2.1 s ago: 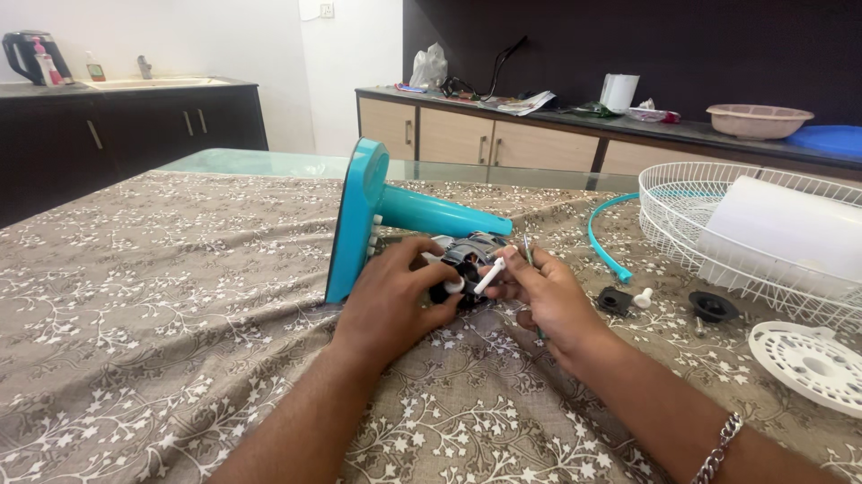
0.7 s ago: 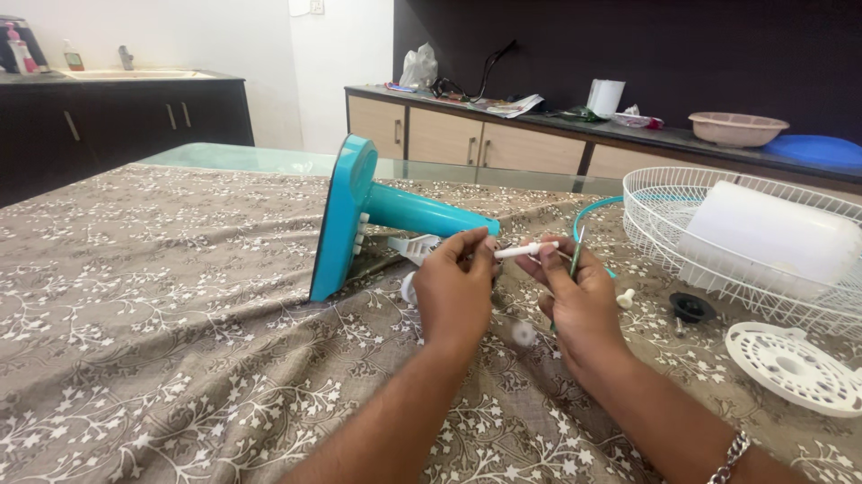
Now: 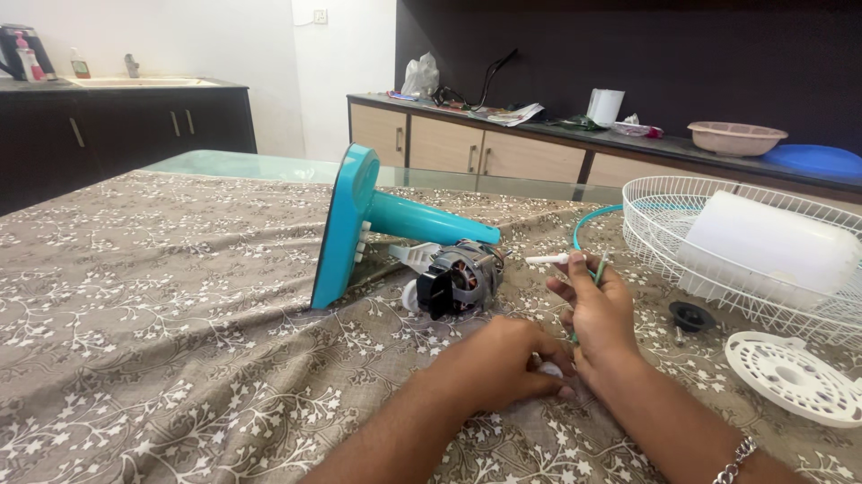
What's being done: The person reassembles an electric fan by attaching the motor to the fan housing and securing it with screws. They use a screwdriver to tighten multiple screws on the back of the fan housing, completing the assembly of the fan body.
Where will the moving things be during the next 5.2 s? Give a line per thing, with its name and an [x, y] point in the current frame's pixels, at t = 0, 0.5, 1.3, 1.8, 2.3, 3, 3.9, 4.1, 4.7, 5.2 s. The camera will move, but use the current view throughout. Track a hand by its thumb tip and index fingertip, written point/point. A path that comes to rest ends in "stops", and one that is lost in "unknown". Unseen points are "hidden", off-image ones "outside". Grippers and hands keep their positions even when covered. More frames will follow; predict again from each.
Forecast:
green screwdriver: [598, 274] [572, 314] [573, 258] [568, 257] [544, 266] [569, 270] [669, 298] [664, 287] [594, 302] [586, 307]
white plastic shaft: [548, 259] [554, 253] [520, 263] [517, 262] [481, 277] [522, 252] [642, 310] [638, 323] [640, 315] [642, 308]
small white plastic gear: [550, 370] [515, 254] [497, 265] [493, 266] [502, 270] [516, 250] [641, 310] hidden hidden hidden
left hand: [569, 400]/[571, 373] [510, 266]/[515, 246] [511, 274]/[489, 242] [504, 275]/[491, 246] [507, 281]/[486, 241] [508, 283]/[493, 252] [415, 254]/[414, 273] [419, 273]/[417, 285] [418, 266]/[409, 307] [392, 242]/[399, 263]
right hand: [576, 257]/[568, 264] [589, 250]/[570, 255] [558, 252]/[546, 256] [551, 254]/[541, 256] [528, 266]/[514, 263] [540, 264]/[532, 243] [631, 321]/[650, 305] [616, 303]/[638, 289] [563, 314]/[576, 311] [551, 317]/[569, 317]

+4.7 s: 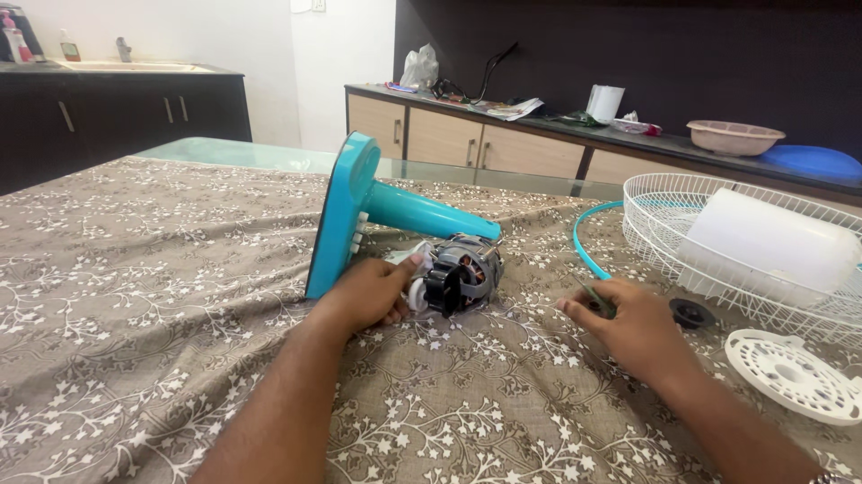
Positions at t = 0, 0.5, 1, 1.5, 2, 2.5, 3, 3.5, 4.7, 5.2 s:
teal fan base with stand: [352, 210] [352, 210] [352, 210] [352, 210] [352, 210] [352, 210] [352, 210] [352, 210] [352, 210] [374, 201]
fan motor assembly: [459, 274] [458, 273] [460, 274] [463, 274] [462, 272] [473, 268] [475, 268] [478, 268] [466, 276] [469, 286]
green screwdriver: [595, 298] [588, 303] [583, 309] [576, 315] [519, 308] [485, 296] [488, 301] [491, 302] [559, 255] [540, 268]
left hand: [418, 259]/[407, 300] [392, 234]/[398, 256] [423, 268]/[432, 262] [432, 277]/[428, 280] [426, 324]/[440, 276] [453, 293]/[456, 267] [414, 274]/[390, 227] [423, 298]/[397, 236] [439, 178]/[417, 152] [364, 189]/[338, 152]
right hand: [564, 309]/[576, 306] [552, 312]/[569, 313] [552, 316]/[565, 314] [544, 325]/[554, 323] [475, 327]/[494, 270] [466, 304]/[477, 247] [465, 302]/[477, 251] [471, 304]/[486, 255] [534, 246]/[533, 260] [518, 269]/[513, 276]

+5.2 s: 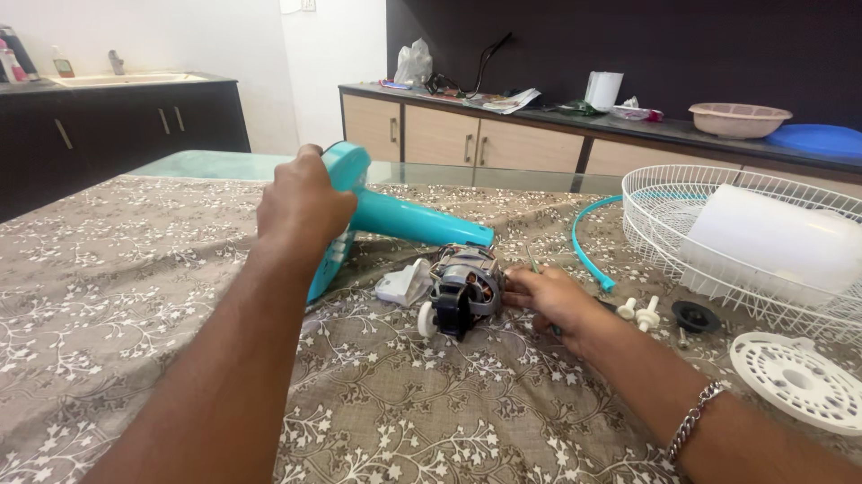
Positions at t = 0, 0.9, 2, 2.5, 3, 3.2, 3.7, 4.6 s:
teal fan base with stand: [354, 212] [372, 178] [339, 202] [268, 204] [263, 216] stops
fan motor assembly: [462, 292] [453, 287] [460, 290] [465, 286] [461, 285] [467, 278] [470, 285] [469, 274]
green screwdriver: [535, 270] [534, 259] [569, 251] [550, 272] [543, 268] [538, 269] [539, 283] hidden
left hand: [345, 199]/[317, 162] [358, 194]/[323, 141] [322, 188]/[282, 142] [258, 183]/[214, 137] [382, 214]/[360, 185] [482, 306]/[449, 244] [409, 237]/[394, 258] [420, 270]/[396, 252]
right hand: [512, 272]/[507, 279] [520, 273]/[533, 262] [541, 245]/[543, 253] [528, 271]/[527, 271] [519, 272]/[516, 275] [522, 266]/[511, 277] [492, 316]/[518, 268] [472, 309]/[511, 238]

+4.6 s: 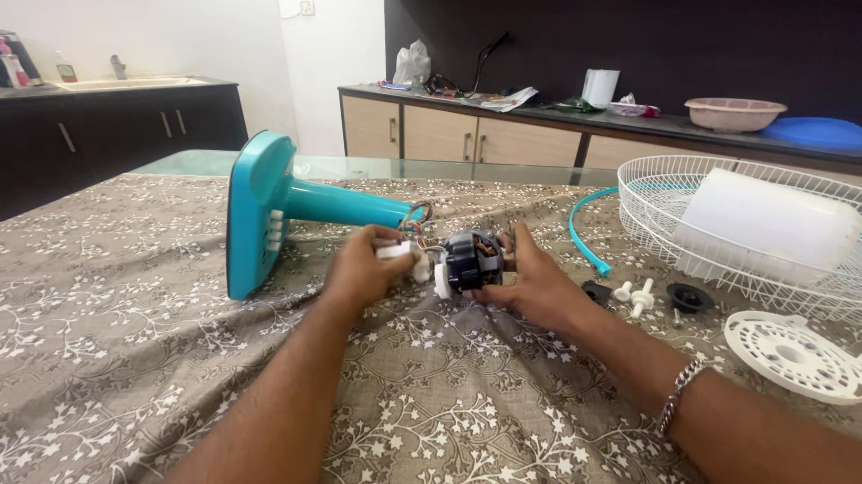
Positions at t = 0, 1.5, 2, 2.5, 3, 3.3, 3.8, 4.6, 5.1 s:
fan motor assembly: [469, 262] [496, 235] [517, 221] [515, 222] [516, 230] [521, 233] [501, 247] [517, 248] [519, 253]
green screwdriver: hidden [551, 246] [552, 274] [567, 247] [573, 236] [572, 227] [566, 237] [557, 251] [564, 239]
left hand: [421, 259]/[398, 241] [415, 214]/[417, 226] [429, 217]/[416, 213] [431, 211]/[417, 210] [442, 231]/[429, 227] [428, 226]/[415, 225] [446, 235]/[419, 224] [475, 260]/[461, 247] [350, 205]/[319, 197]
right hand: [471, 294]/[510, 226] [500, 257]/[530, 232] [546, 226]/[541, 228] [524, 237]/[552, 223] [508, 259]/[553, 211] [504, 261]/[558, 209] [494, 281]/[527, 220] [508, 278]/[538, 236] [512, 290]/[556, 240]

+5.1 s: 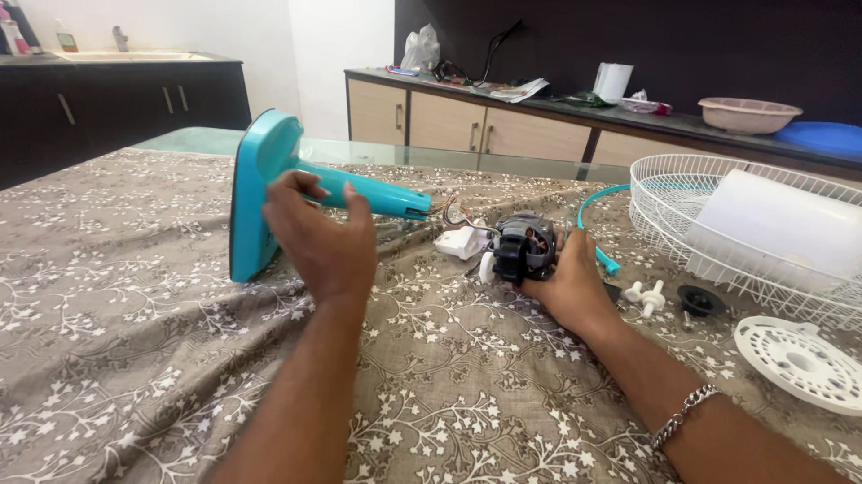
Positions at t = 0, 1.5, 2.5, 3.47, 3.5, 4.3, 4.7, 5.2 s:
teal fan base with stand: [263, 190] [258, 172] [243, 193] [297, 223] [300, 224] [341, 240] [335, 253] [180, 242]
fan motor assembly: [521, 249] [513, 242] [477, 209] [429, 189] [428, 189] [445, 187] stops
green screwdriver: [567, 237] [534, 241] hidden hidden hidden [539, 200] [526, 209] [516, 202]
left hand: [351, 193]/[319, 184] [279, 198]/[208, 153] [266, 224]/[183, 165] [340, 262]/[264, 193] [343, 264]/[268, 195] [262, 131]/[281, 165] [245, 105]/[271, 153] [148, 96]/[203, 144]
right hand: [513, 286]/[559, 237] [490, 248]/[557, 208] [484, 210]/[502, 205] [457, 220]/[451, 172] [459, 222]/[450, 172] [511, 210]/[514, 226] [498, 222]/[504, 233] [487, 226]/[490, 211]

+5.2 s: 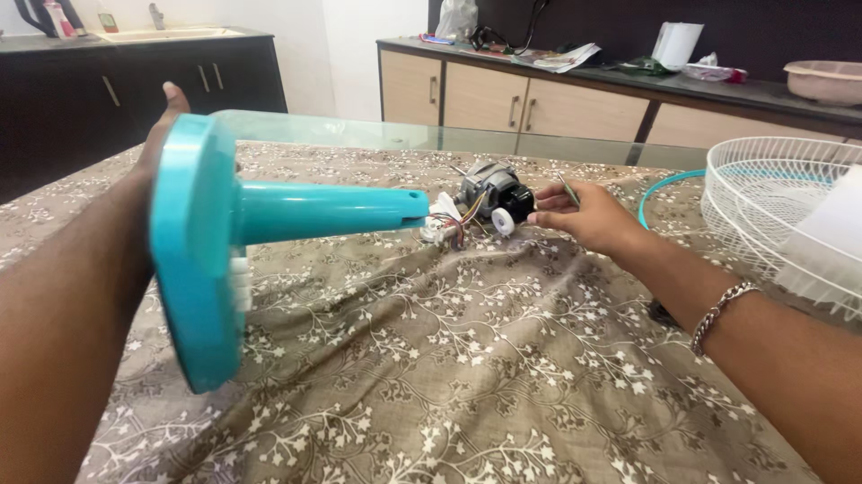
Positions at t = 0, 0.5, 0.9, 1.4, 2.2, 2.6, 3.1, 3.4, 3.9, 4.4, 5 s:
teal fan base with stand: [213, 239] [194, 252] [200, 240] [195, 241] [208, 252] [346, 201] [547, 206] [579, 220] [559, 251] [560, 253] [563, 260]
fan motor assembly: [496, 195] [483, 188] [486, 188] [484, 186] [467, 181] [457, 202] [436, 202] [423, 203] [401, 203] stops
green screwdriver: [571, 194] [545, 194] [518, 209] [510, 198] [526, 184] hidden hidden hidden [776, 167] [724, 163] [762, 144]
left hand: [172, 87]/[231, 135] [168, 115]/[230, 161] [162, 123]/[227, 157] [179, 127]/[237, 157] [169, 126]/[219, 168] [205, 74]/[286, 101] [349, 91]/[391, 156] [409, 108]/[459, 161] [417, 164]/[451, 221] [425, 186]/[431, 219] [666, 212]/[646, 146]
right hand: [536, 221]/[540, 203] [513, 217]/[518, 198] [494, 232]/[497, 200] [486, 219]/[504, 202] [496, 193]/[508, 186] [472, 205]/[465, 180] [607, 164]/[587, 167] [661, 141]/[630, 153] [767, 177]/[773, 153] [754, 184]/[719, 157] [744, 148]/[744, 142]

